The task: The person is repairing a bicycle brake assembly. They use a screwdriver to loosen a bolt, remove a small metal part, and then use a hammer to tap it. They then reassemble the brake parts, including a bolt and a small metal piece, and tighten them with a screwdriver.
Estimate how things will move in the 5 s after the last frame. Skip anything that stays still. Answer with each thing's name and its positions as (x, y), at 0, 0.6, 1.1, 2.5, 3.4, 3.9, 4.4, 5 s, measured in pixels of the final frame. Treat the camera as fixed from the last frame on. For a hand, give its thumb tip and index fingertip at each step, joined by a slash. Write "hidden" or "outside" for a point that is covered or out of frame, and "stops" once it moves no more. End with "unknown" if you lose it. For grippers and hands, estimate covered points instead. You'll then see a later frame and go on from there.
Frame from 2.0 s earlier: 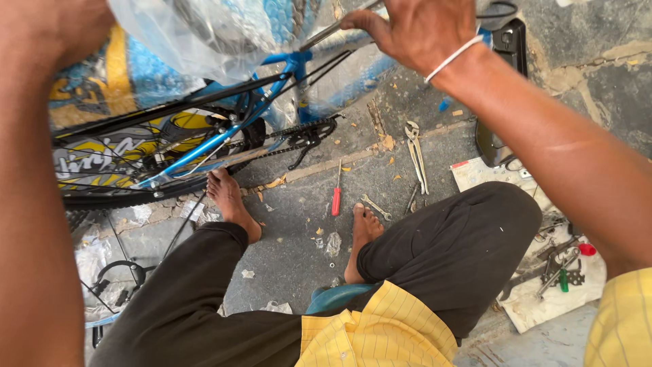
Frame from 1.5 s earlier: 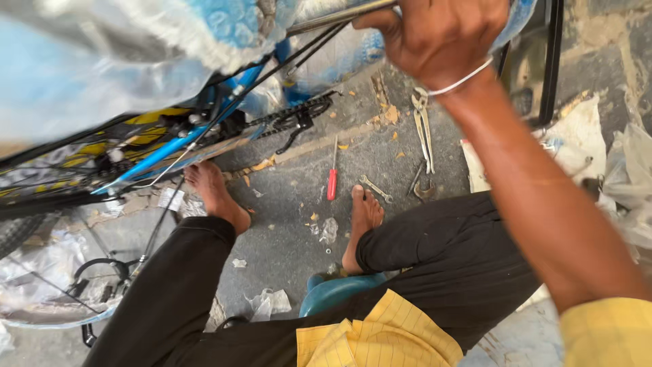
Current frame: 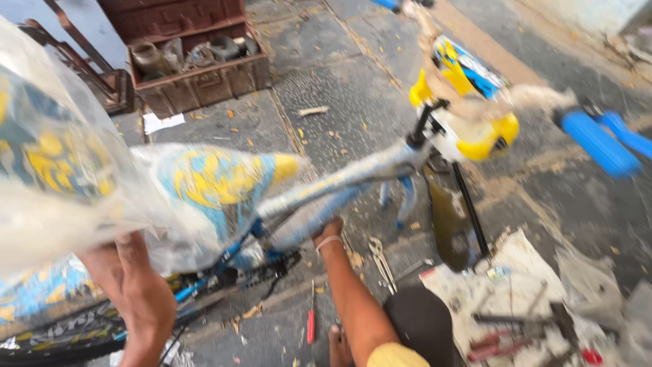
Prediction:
blue plastic-wrapped bicycle: (275, 224) (299, 175) (305, 109) (224, 193) (305, 150) (309, 148) (301, 149) (301, 149)
left hand: (124, 229)/(114, 209) outside/(20, 180) (263, 215)/(284, 213) (81, 238)/(71, 229) (129, 237)/(120, 227) (120, 246)/(112, 229) outside/(38, 352) outside
right hand: (337, 206)/(323, 200) (385, 141)/(370, 130) outside unknown

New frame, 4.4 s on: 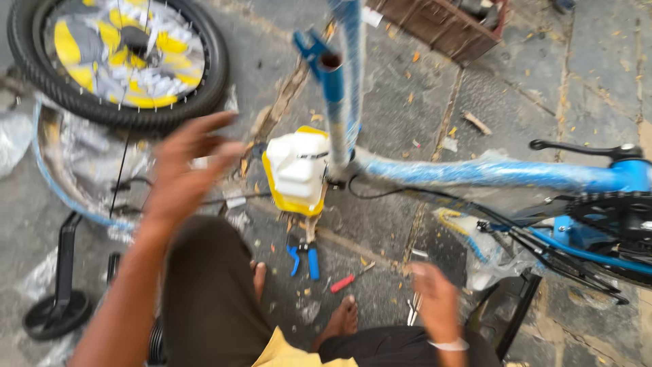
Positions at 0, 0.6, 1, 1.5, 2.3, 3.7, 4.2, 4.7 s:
black brake caliper: (132, 198) (132, 198) (61, 116) (81, 127) hidden (332, 270) (328, 261) (334, 266)
small silver spanner: hidden hidden hidden hidden (285, 229) (353, 295) (345, 296) (345, 294)
blue mudguard with wire stays: (51, 178) (51, 178) (51, 178) (83, 143) hidden (243, 206) stops
black brake cable: (239, 197) (239, 197) (239, 197) (178, 153) outside (331, 197) (346, 193) (353, 192)
left hand: (232, 157)/(224, 123) (132, 227)/(130, 225) (178, 139)/(174, 139) (124, 148)/(118, 145) outside (303, 280)/(321, 273) (303, 278)/(319, 268) (312, 279)/(329, 266)
right hand: (417, 270)/(412, 266) (332, 259)/(338, 256) (324, 247)/(325, 242) (360, 232)/(356, 235) (304, 233)/(292, 225) (349, 294)/(337, 283) (340, 301)/(329, 304) (338, 302)/(330, 304)

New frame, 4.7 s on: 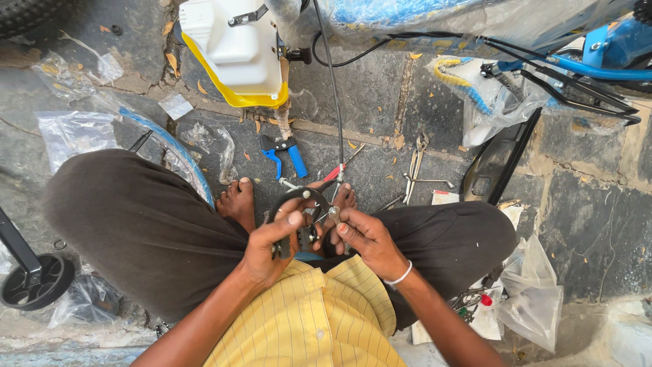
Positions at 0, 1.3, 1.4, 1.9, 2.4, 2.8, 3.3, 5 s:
black brake caliper: (300, 212) (308, 200) (309, 199) (298, 209) (183, 238) (305, 198) (219, 202) hidden
small silver spanner: (339, 225) (351, 215) (349, 211) (359, 130) hidden hidden hidden hidden
blue mudguard with wire stays: (173, 146) (173, 146) (173, 146) (173, 146) (173, 146) hidden hidden (125, 93)
black brake cable: (334, 87) (342, 71) (341, 71) (334, 22) outside hidden hidden hidden
left hand: (295, 214)/(318, 190) (286, 170)/(322, 183) (285, 170)/(319, 183) (289, 200)/(315, 193) (145, 262)/(211, 205) (294, 178)/(312, 189) (183, 205)/(234, 165) (180, 172)/(174, 167)
right hand: (337, 227)/(329, 231) (347, 208)/(342, 196) (341, 210)/(343, 196) (346, 125)/(342, 133) (401, 208)/(396, 203) (447, 143)/(445, 122) unknown

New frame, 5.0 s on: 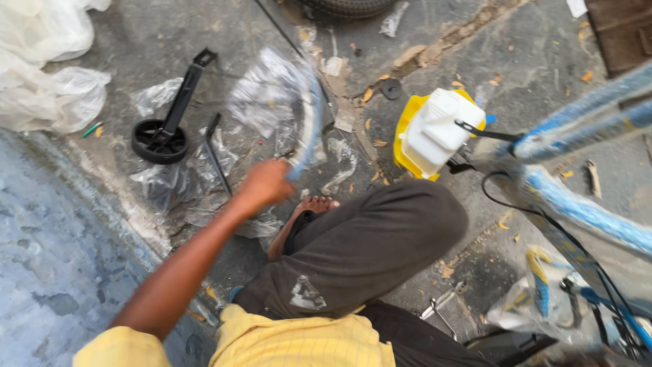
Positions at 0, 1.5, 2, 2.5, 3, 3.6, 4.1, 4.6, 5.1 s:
black brake caliper: hidden (410, 273) (410, 252) (414, 255) (416, 256) (407, 259) stops
small silver spanner: hidden (423, 314) (427, 295) (446, 297) (453, 309) (430, 294) (465, 329) (438, 330) (428, 307)
blue mudguard with wire stays: (309, 122) (370, 146) stops
left hand: (288, 189)/(283, 182) (411, 237)/(409, 261) (396, 248)/(378, 255) (409, 281)/(403, 275) (412, 283)/(407, 277) (408, 287)/(401, 281) stops
right hand: (564, 342)/(558, 340) (429, 299)/(442, 287) (421, 286)/(436, 290) (442, 281)/(443, 284) (445, 294)/(449, 290) (430, 308)/(423, 298) (445, 307)/(452, 302) (428, 299)/(436, 302) (427, 289)/(432, 292)

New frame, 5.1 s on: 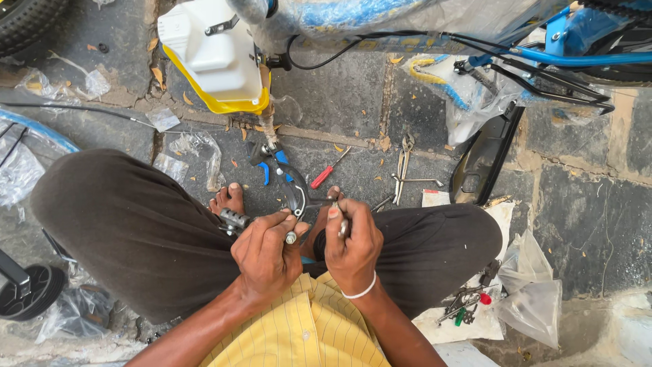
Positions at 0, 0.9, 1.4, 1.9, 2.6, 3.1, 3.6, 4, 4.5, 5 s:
black brake caliper: (293, 192) (288, 191) (293, 188) (291, 185) (292, 192) (296, 188) (265, 185) (264, 185) (273, 183) (283, 184)
small silver spanner: (343, 226) (329, 221) (348, 208) (353, 207) (319, 221) (320, 209) (360, 147) (344, 163) stops
red-handled screwdriver: (327, 172) (327, 172) (327, 172) (327, 172) (327, 172) (327, 172) (327, 172) (323, 170) (314, 182) (303, 219)
left hand: (304, 223)/(289, 223) (299, 217)/(287, 218) (302, 213)/(289, 215) (295, 207)/(284, 210) (296, 213)/(285, 215) (298, 211)/(287, 214) (245, 173)/(239, 201) (243, 174)/(241, 200) (242, 169)/(253, 192) (252, 168)/(267, 195)
right hand: (334, 208)/(340, 208) (335, 210)/(334, 212) (339, 201)/(332, 216) (345, 202)/(331, 214) (332, 208)/(333, 215) (333, 201)/(333, 209) (357, 145)/(360, 157) (322, 176)/(336, 176) (346, 225)/(342, 208) (326, 253)/(327, 232)

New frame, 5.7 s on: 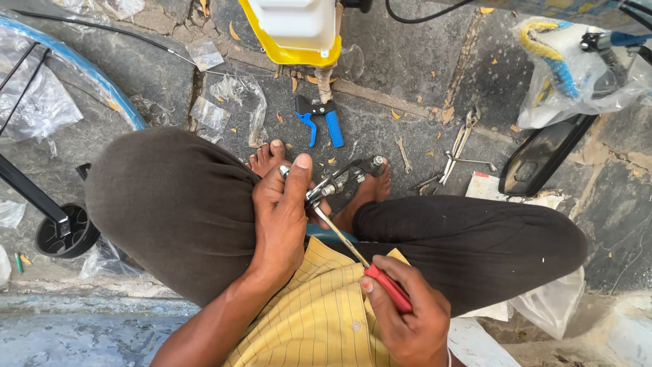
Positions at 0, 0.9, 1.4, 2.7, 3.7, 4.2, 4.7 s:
black brake caliper: (339, 183) (345, 181) (348, 184) (342, 180) (336, 175) (297, 171) (306, 170)
red-handled screwdriver: (370, 269) (373, 263) (383, 257) (383, 256) (430, 200) (360, 114) (360, 114)
left hand: (302, 162)/(308, 188) (306, 166)/(319, 172) (309, 164)/(316, 182) (305, 158)/(310, 183) (286, 157)/(316, 187) (246, 147)/(285, 169) (288, 162)/(296, 172)
right hand: (367, 283)/(379, 261) (382, 272)/(364, 272) (385, 272)/(364, 272) (363, 289)/(362, 281) (419, 207)/(404, 206) (363, 138)/(380, 128) (385, 140)/(396, 138)

